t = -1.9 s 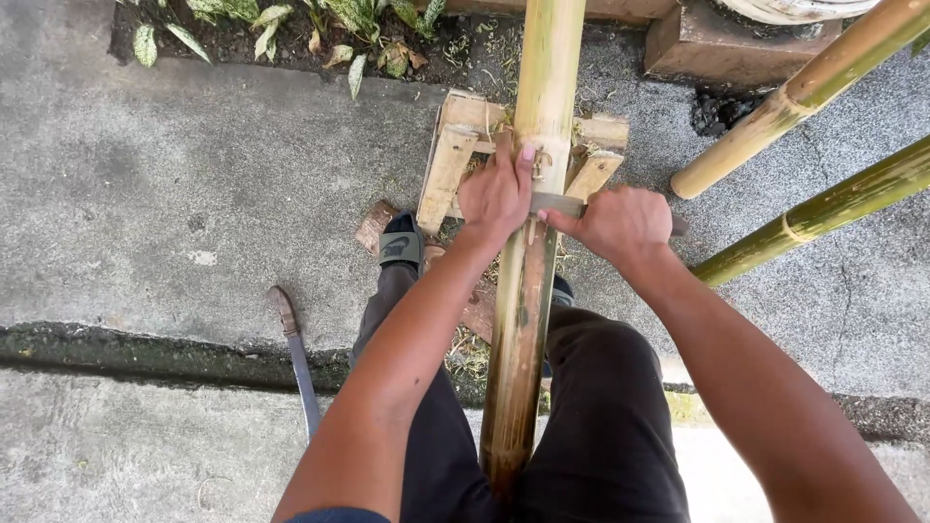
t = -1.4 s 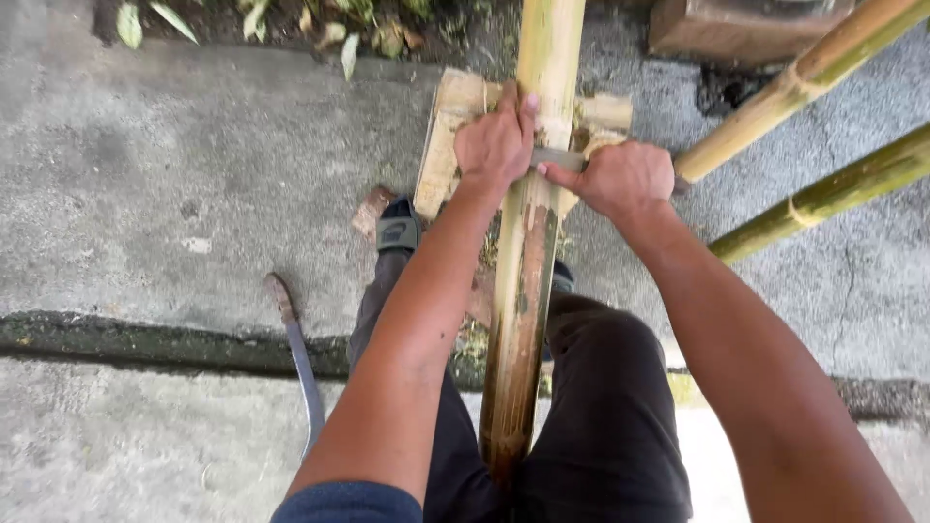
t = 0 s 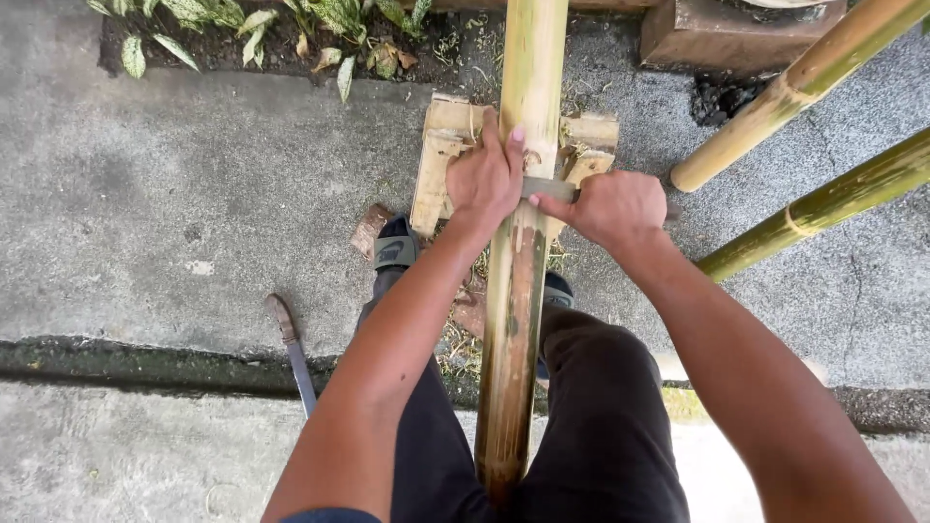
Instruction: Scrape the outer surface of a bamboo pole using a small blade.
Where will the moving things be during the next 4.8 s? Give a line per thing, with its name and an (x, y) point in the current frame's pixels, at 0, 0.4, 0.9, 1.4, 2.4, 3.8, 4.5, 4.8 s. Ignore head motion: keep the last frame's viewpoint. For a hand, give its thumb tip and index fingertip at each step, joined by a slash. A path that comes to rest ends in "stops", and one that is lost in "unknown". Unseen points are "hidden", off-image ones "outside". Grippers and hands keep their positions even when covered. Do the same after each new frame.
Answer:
small knife with dark handle: (568, 192) (566, 199) (557, 207) (564, 198) (563, 211) (562, 200) (565, 176) (567, 179)
left hand: (517, 134)/(483, 111) (515, 138)/(485, 115) (532, 132)/(503, 110) (505, 143)/(485, 122) (502, 158)/(490, 140) (508, 128)/(497, 114) (514, 119)/(507, 113) (515, 124)/(506, 117)
right hand: (533, 205)/(599, 221) (536, 204)/(602, 219) (529, 206)/(579, 237) (529, 216)/(597, 228) (529, 222)/(601, 237) (532, 209)/(605, 232) (530, 198)/(602, 214) (531, 195)/(602, 203)

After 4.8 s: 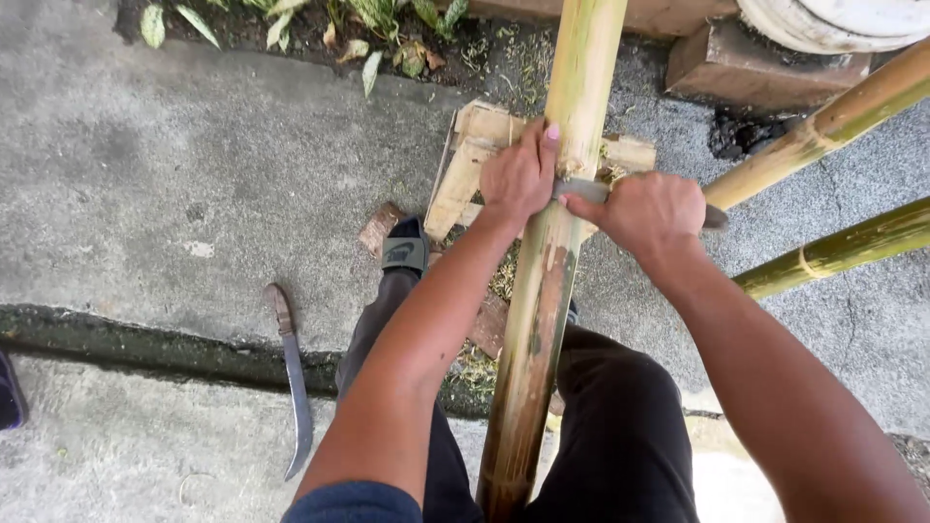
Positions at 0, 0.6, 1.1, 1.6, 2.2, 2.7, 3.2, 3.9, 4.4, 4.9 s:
small knife with dark handle: (599, 193) (595, 209) (595, 200) (597, 197) (598, 182) (588, 187) (651, 241) (603, 202) (590, 194) (594, 199)
left hand: (552, 133)/(540, 125) (557, 133)/(537, 110) (551, 129)/(534, 112) (550, 139)/(535, 127) (558, 121)/(544, 109) (557, 109)/(543, 97) (605, 250)/(596, 211) (556, 199)/(546, 180) (556, 170)/(554, 162) (551, 180)/(542, 171)
right hand: (564, 205)/(632, 221) (566, 212)/(633, 244) (563, 210)/(632, 240) (563, 211)/(635, 241) (564, 203)/(627, 232) (564, 200)/(615, 232) (682, 220)/(638, 253) (587, 218)/(640, 235) (577, 209)/(613, 245) (576, 213)/(625, 237)

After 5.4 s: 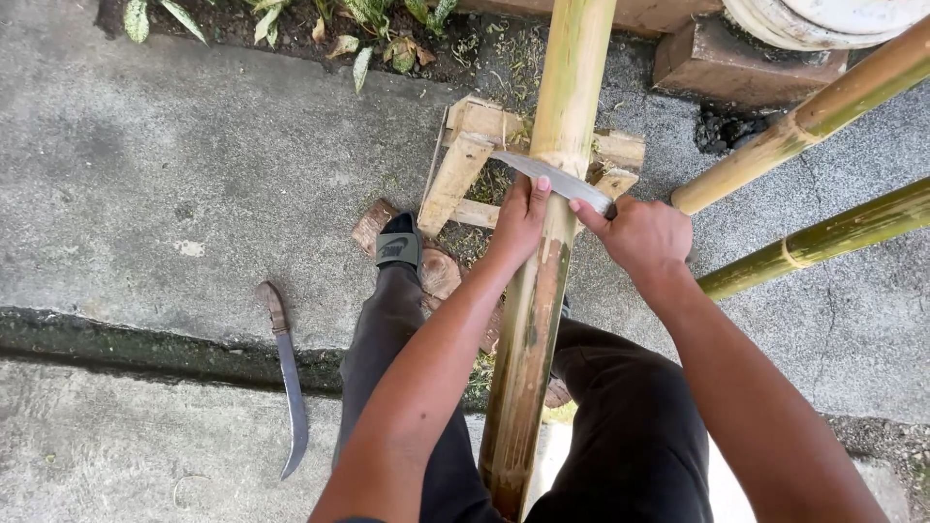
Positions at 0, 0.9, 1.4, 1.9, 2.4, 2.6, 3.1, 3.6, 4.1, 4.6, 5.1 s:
small knife with dark handle: (590, 196) (592, 182) (583, 185) (575, 159) (599, 175) (599, 164) (592, 178) (576, 160) (592, 164) (591, 171) (578, 175)
left hand: (543, 179)/(536, 164) (552, 161)/(551, 156) (551, 158)/(552, 148) (550, 149)/(553, 155) (539, 173)/(553, 178) (541, 170)/(556, 172) (537, 171)/(553, 175) (537, 153)/(557, 164) (545, 158)/(555, 155) stops
right hand: (574, 208)/(623, 232) (577, 195)/(629, 216) (573, 187)/(608, 220) (568, 177)/(591, 222) (575, 188)/(639, 208) (571, 178)/(641, 197) (566, 184)/(630, 210) (561, 178)/(619, 203) (571, 180)/(633, 209) (566, 182)/(626, 203) (560, 178)/(609, 212)

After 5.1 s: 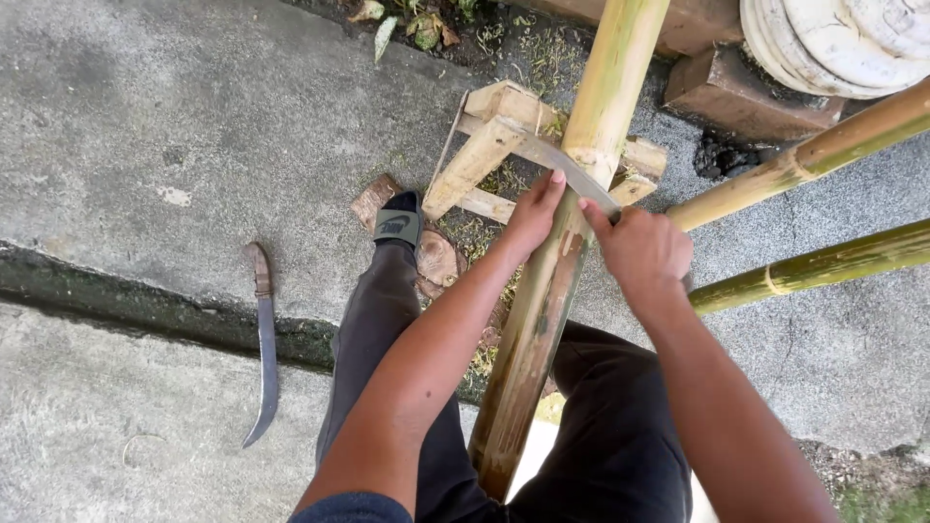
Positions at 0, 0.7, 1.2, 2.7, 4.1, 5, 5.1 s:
small knife with dark handle: (600, 199) (655, 237) (692, 236) (609, 216) (705, 204) (624, 202) (623, 199)
left hand: (560, 174)/(568, 175) (594, 197)/(571, 150) (624, 215)/(615, 182) (580, 186)/(566, 161) (610, 216)/(589, 164) (556, 186)/(574, 198) (560, 186)/(574, 200)
right hand: (583, 200)/(623, 239) (675, 232)/(632, 274) (719, 234)/(664, 260) (594, 223)/(627, 256) (726, 207)/(673, 239) (604, 213)/(657, 233) (605, 212)/(658, 233)

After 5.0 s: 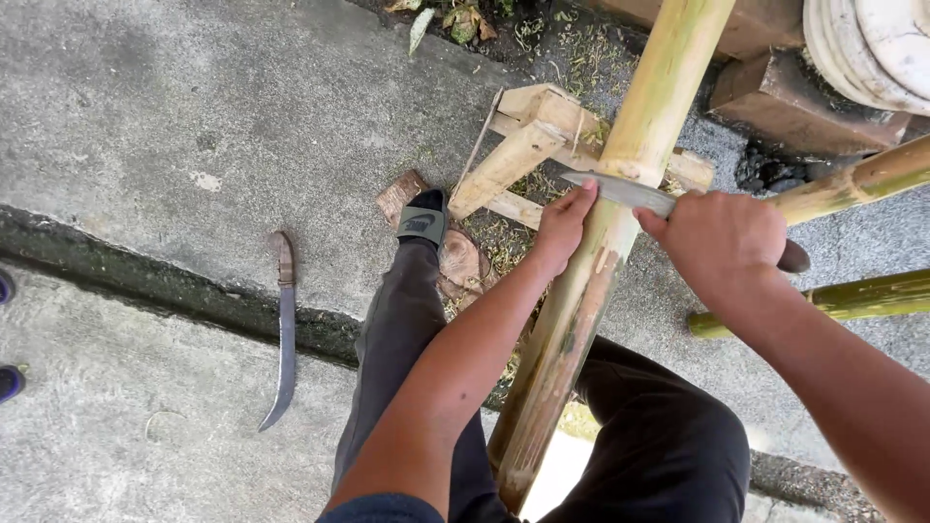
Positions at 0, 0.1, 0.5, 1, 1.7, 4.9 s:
small knife with dark handle: (661, 203) (660, 200) (666, 191) (666, 177) (722, 257) (485, 356)
left hand: (588, 182)/(608, 195) (592, 182)/(608, 196) (599, 171)/(614, 184) (597, 154)/(613, 176) (528, 252)/(540, 266) (461, 393)/(447, 361)
right hand: (638, 214)/(696, 238) (639, 213)/(698, 237) (643, 204)/(704, 228) (657, 188)/(693, 221) (701, 247)/(680, 272) outside

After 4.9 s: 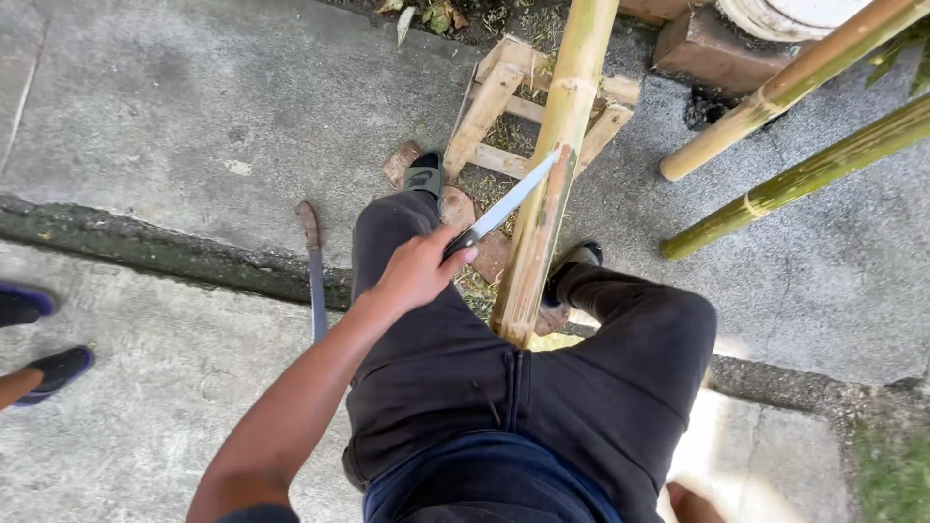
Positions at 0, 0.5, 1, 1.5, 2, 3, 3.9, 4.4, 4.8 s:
small knife with dark handle: (487, 222) (548, 140) (548, 131) (547, 132) (549, 131) (547, 147) (540, 242) (544, 149) (544, 130)
left hand: (472, 251)/(457, 237) (533, 145)/(529, 141) (552, 98)/(531, 132) (548, 102)/(531, 133) (546, 100)/(531, 131) (544, 118)/(526, 152) (540, 220)/(518, 241) (550, 119)/(522, 156) (545, 100)/(528, 132)
right hand: (707, 491)/(723, 497) (572, 110)/(591, 132) (575, 108)/(583, 131) (575, 109)/(582, 129) (576, 108)/(584, 129) (572, 121)/(581, 144) (564, 212)/(571, 234) (569, 117)/(577, 141) (569, 99)/(577, 122)

